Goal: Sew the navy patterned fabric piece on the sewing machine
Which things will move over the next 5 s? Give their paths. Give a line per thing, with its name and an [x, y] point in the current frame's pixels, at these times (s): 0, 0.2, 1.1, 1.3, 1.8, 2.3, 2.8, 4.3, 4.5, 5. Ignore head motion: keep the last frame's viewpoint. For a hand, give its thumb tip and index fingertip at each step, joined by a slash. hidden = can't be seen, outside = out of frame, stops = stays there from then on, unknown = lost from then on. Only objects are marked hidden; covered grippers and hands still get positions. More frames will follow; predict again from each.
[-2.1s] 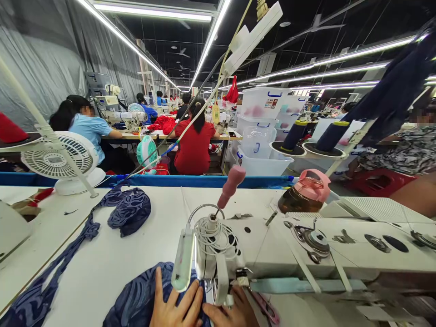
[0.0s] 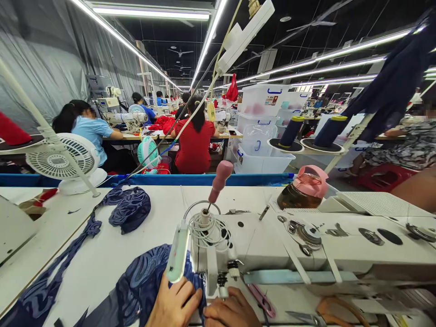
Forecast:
navy patterned fabric piece: [144, 280] [147, 275] [151, 269] [150, 269] [152, 268] [152, 264] [150, 260] [153, 259] [153, 257] [152, 255]
left hand: [194, 295]/[201, 289] [194, 289]/[201, 288] [191, 289]/[203, 283] [184, 294]/[195, 284] [190, 308]/[197, 301] [194, 308]/[200, 303] [199, 298]/[203, 283] [195, 305]/[202, 302] [194, 299]/[202, 294] [196, 299]/[200, 289]
right hand: [209, 317]/[208, 320] [209, 310]/[206, 314] [205, 308]/[201, 307] [207, 309]/[205, 311] [198, 322]/[204, 319] [208, 314]/[206, 321] [202, 307]/[203, 301] [210, 309]/[212, 319] [205, 309]/[208, 307] [206, 308]/[204, 299]

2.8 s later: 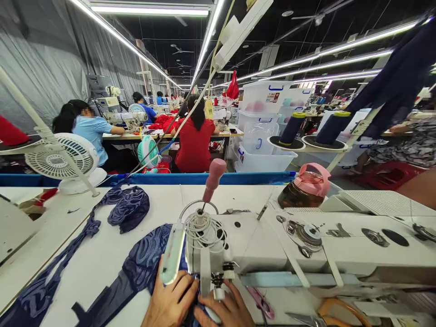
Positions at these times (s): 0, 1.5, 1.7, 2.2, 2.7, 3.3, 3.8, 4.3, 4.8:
left hand: [195, 299]/[200, 284] [192, 305]/[199, 303] [191, 300]/[199, 294] [192, 300]/[198, 290] [185, 293]/[196, 287] [184, 291]/[199, 285] [183, 294]/[197, 288] [189, 304]/[199, 291] [180, 284]/[197, 277]
right hand: [199, 308]/[200, 302] [207, 310]/[210, 320] [203, 309]/[205, 308] [203, 309]/[202, 300] [199, 310]/[197, 305] [202, 307]/[198, 308] [203, 306]/[200, 309] [208, 299]/[202, 290] [222, 297]/[210, 295]

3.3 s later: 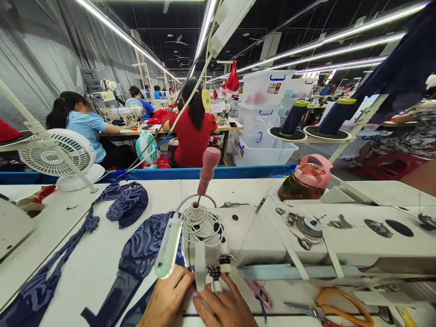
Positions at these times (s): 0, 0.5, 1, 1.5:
left hand: [182, 283]/[197, 277] [182, 286]/[195, 280] [187, 295]/[197, 283] [179, 276]/[196, 269]
right hand: [200, 298]/[196, 299] [201, 297]/[198, 300] [207, 290]/[200, 282] [220, 288]/[209, 286]

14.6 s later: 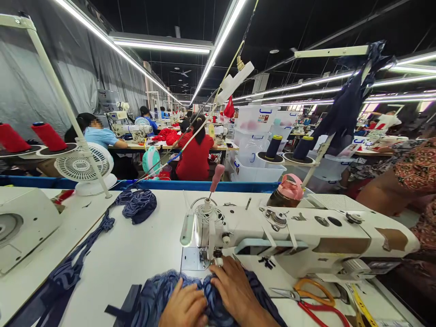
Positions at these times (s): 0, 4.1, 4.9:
navy patterned fabric piece: [194, 298] [164, 250] [166, 245]
left hand: [197, 303]/[204, 299] [198, 284]/[201, 266] [196, 272]/[201, 267]

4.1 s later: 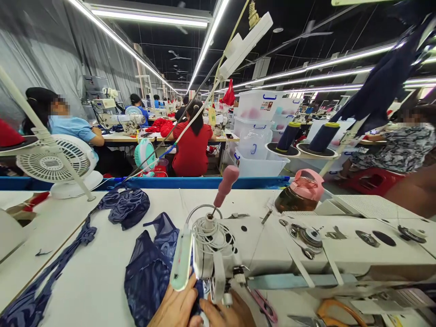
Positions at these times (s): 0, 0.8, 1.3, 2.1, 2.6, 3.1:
navy patterned fabric piece: [154, 268] [157, 262] [155, 260] [155, 257] [155, 253] [154, 253]
left hand: [197, 312]/[201, 287] [194, 299]/[201, 290] [188, 302]/[200, 293] [189, 302]/[200, 286] [185, 298]/[201, 281] [190, 298]/[200, 282]
right hand: [216, 303]/[203, 299] [214, 299]/[203, 292] [224, 301]/[210, 296] [215, 299]/[202, 285] [225, 301]/[214, 294] [228, 299]/[218, 281]

